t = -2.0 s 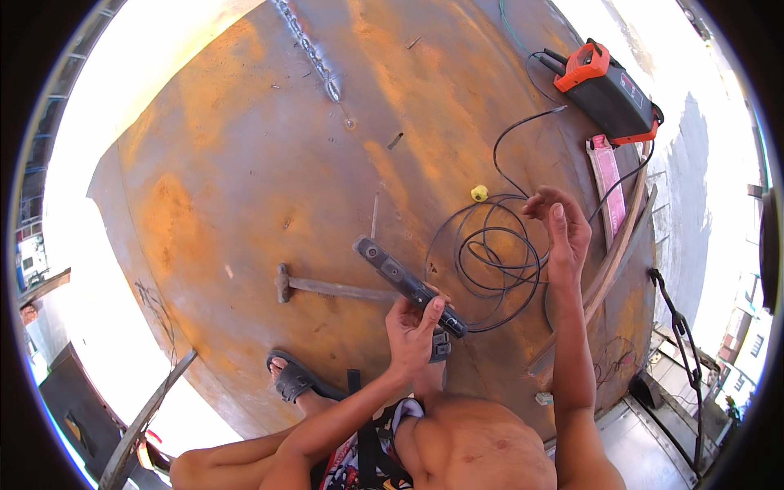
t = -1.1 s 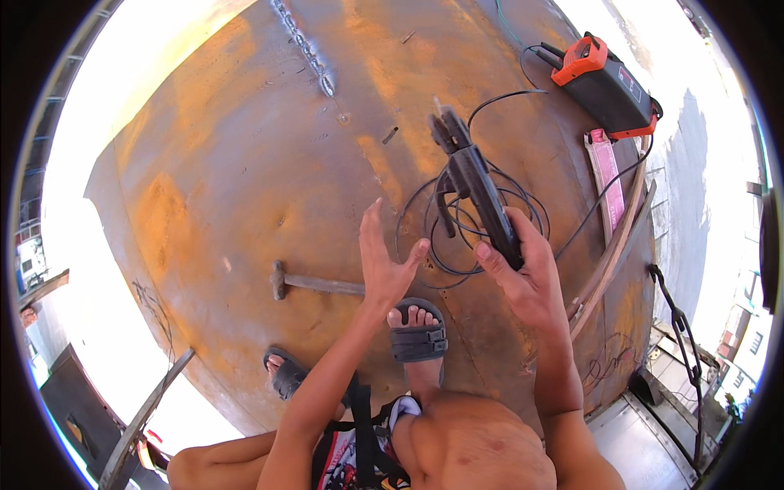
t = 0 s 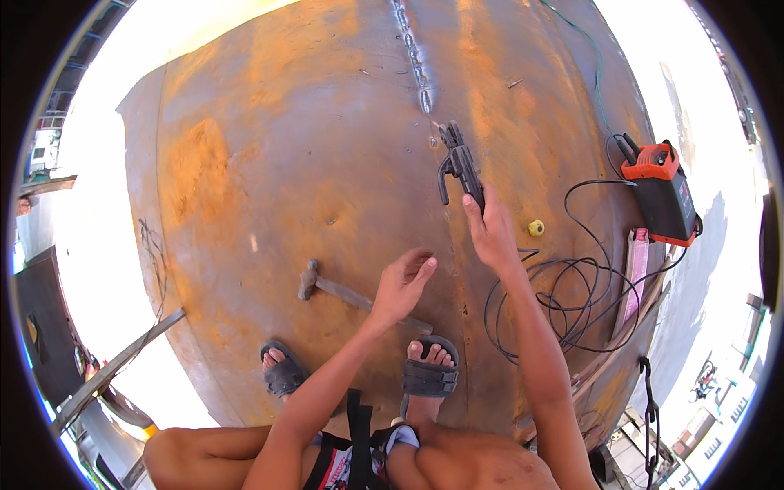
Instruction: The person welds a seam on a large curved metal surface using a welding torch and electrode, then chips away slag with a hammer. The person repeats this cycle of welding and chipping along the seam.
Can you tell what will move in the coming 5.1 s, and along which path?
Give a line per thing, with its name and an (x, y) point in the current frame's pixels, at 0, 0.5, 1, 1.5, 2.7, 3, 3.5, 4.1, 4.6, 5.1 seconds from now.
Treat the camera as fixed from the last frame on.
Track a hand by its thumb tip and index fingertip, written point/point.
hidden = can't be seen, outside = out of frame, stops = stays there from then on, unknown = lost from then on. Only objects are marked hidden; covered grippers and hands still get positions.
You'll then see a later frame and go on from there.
black electrode holder: (464, 169) (460, 168) (453, 160) stops
left hand: (435, 262)/(432, 255) (473, 230)/(451, 191) (465, 226)/(444, 188) unknown
right hand: (466, 198)/(474, 186) (455, 188)/(461, 186) (448, 181)/(458, 177) (447, 176)/(456, 171) (448, 184)/(456, 176) stops

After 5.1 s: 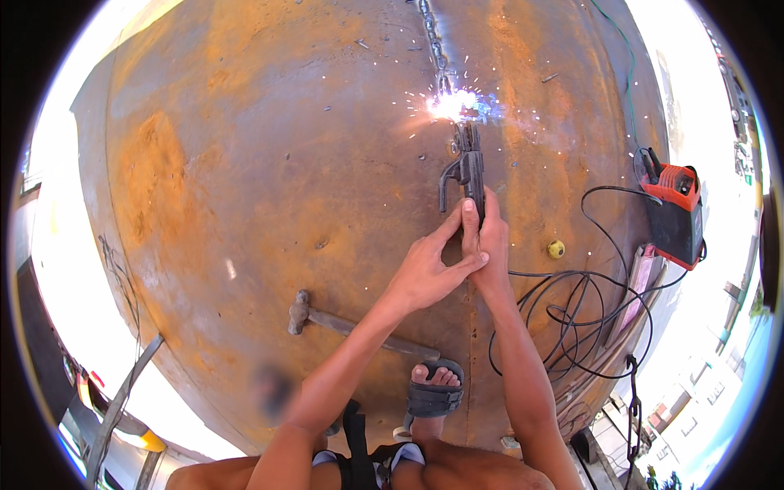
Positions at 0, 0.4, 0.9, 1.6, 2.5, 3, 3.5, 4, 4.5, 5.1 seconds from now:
black electrode holder: (472, 169) (472, 169) (472, 170) (471, 172) (474, 170) (474, 171) (474, 172) (473, 172) (510, 186) (420, 276)
right hand: (467, 199)/(476, 186) (467, 200)/(474, 186) (468, 200)/(475, 186) (469, 201)/(475, 188) (469, 200)/(476, 189) (471, 200)/(476, 190) (472, 200)/(476, 191) (471, 199)/(476, 192) (495, 217)/(503, 203) (433, 337)/(439, 299)

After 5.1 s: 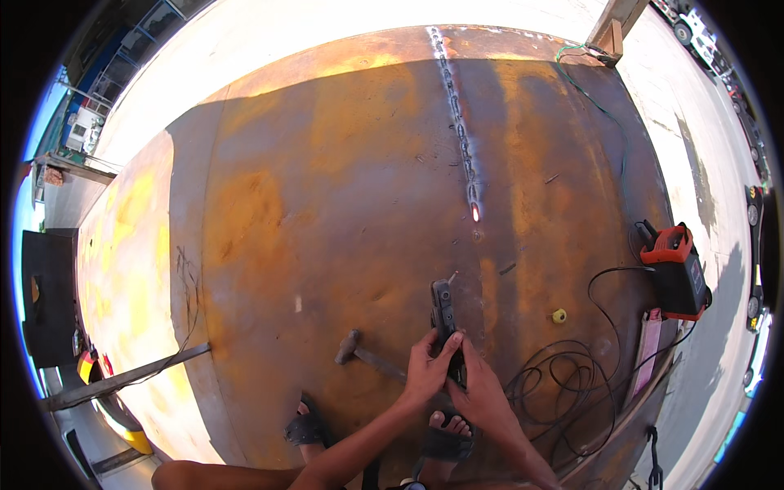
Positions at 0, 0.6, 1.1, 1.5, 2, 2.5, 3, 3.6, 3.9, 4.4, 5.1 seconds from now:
black electrode holder: (446, 325) (370, 388) (379, 402) (393, 380) (408, 364) (408, 355) (486, 279) (509, 256) (507, 258) (465, 285) (486, 276)
wooden-handled hammer: (381, 364) (387, 366) (390, 349) (488, 312) (503, 285) (554, 233) (558, 247) stops
short welding electrode: (453, 277) (354, 352) (363, 367) (381, 342) (398, 318) (398, 308) (479, 240) (489, 229) (494, 224) hidden hidden
left hand: (456, 334)/(457, 333) (387, 395)/(386, 387) (393, 408)/(390, 398) (410, 388)/(410, 376) (421, 370)/(424, 364) (422, 358)/(423, 359) (487, 297)/(489, 299) (514, 310)/(494, 284) (497, 305)/(483, 281) (455, 317)/(454, 291) (475, 315)/(469, 279)
right hand: (450, 371)/(458, 343) (438, 402)/(435, 385) (440, 371)/(441, 352) (523, 356)/(529, 337) (514, 327)/(518, 324) (547, 273)/(562, 261) (498, 306)/(496, 289) (509, 274)/(505, 270) (510, 271)/(501, 270) (469, 302)/(478, 286) (480, 293)/(492, 278)

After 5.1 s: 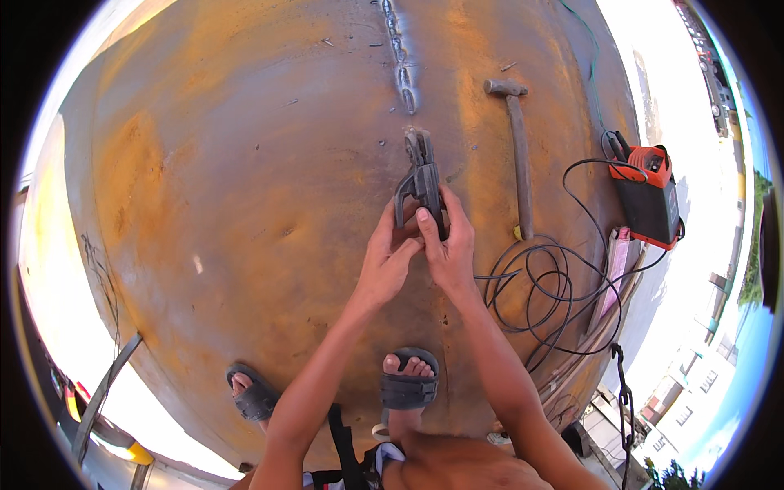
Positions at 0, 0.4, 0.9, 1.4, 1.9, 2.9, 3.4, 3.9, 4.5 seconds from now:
black electrode holder: (425, 184) (442, 162) (438, 153) stops
left hand: (416, 237)/(402, 190) (433, 230)/(408, 169) (431, 225)/(405, 166) unknown
right hand: (420, 208)/(433, 187) (443, 183)/(450, 165) (442, 174)/(443, 160) stops

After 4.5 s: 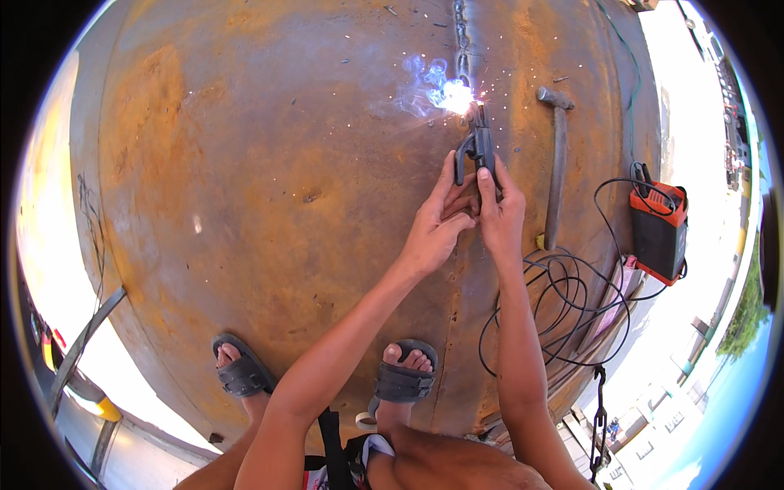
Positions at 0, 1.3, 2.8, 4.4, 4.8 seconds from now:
black electrode holder: (483, 146) (482, 146) (364, 253) (219, 206) (213, 261)
left hand: (465, 219)/(447, 152) (466, 221)/(449, 152) (401, 250)/(379, 247) (256, 202)/(224, 200) (267, 254)/(235, 248)
right hand: (483, 168)/(480, 154) (483, 167)/(478, 154) (369, 312)/(386, 261) (609, 309)/(610, 301) (612, 241)/(617, 241)

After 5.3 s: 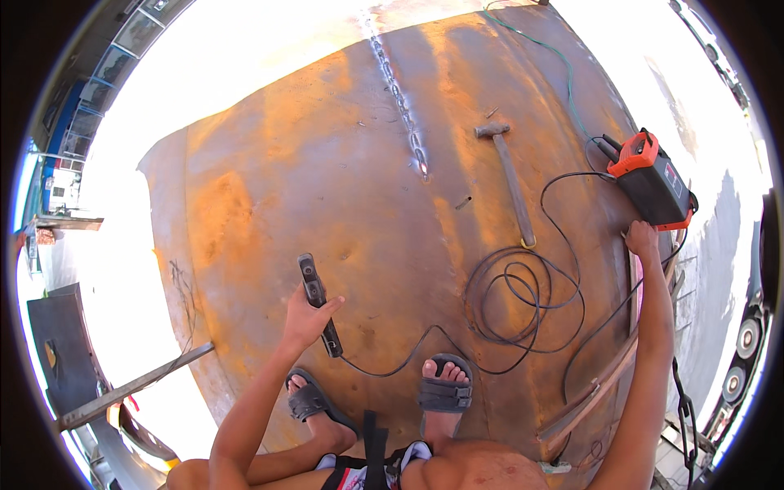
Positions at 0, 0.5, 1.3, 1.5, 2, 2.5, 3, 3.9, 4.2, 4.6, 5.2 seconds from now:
black electrode holder: (317, 301) (321, 313) (334, 310) (334, 316) (355, 319) (366, 318) (368, 317) (468, 277) (514, 306) (491, 325) (504, 348)
long welding electrode: hidden hidden hidden hidden (493, 264) (463, 254) (450, 234) (392, 185) (442, 192) (406, 242) (439, 261)
left hand: (340, 300)/(320, 297) (342, 310)/(322, 306) (354, 301)/(341, 287) (355, 304)/(344, 291) (373, 308)/(368, 323) (389, 311)/(382, 324) (392, 312)/(385, 325) (466, 323)/(447, 280) (416, 230)/(439, 224) (394, 228)/(413, 227) (434, 245)/(447, 251)
right hand: (633, 233)/(632, 231) (628, 237)/(628, 235) (609, 165)/(610, 159) (614, 122)/(611, 107) (448, 277)/(414, 256) (411, 292)/(392, 282) (397, 294)/(377, 284) (443, 329)/(478, 273) (489, 355)/(513, 307) (462, 355)/(494, 319) (478, 373)/(504, 359)

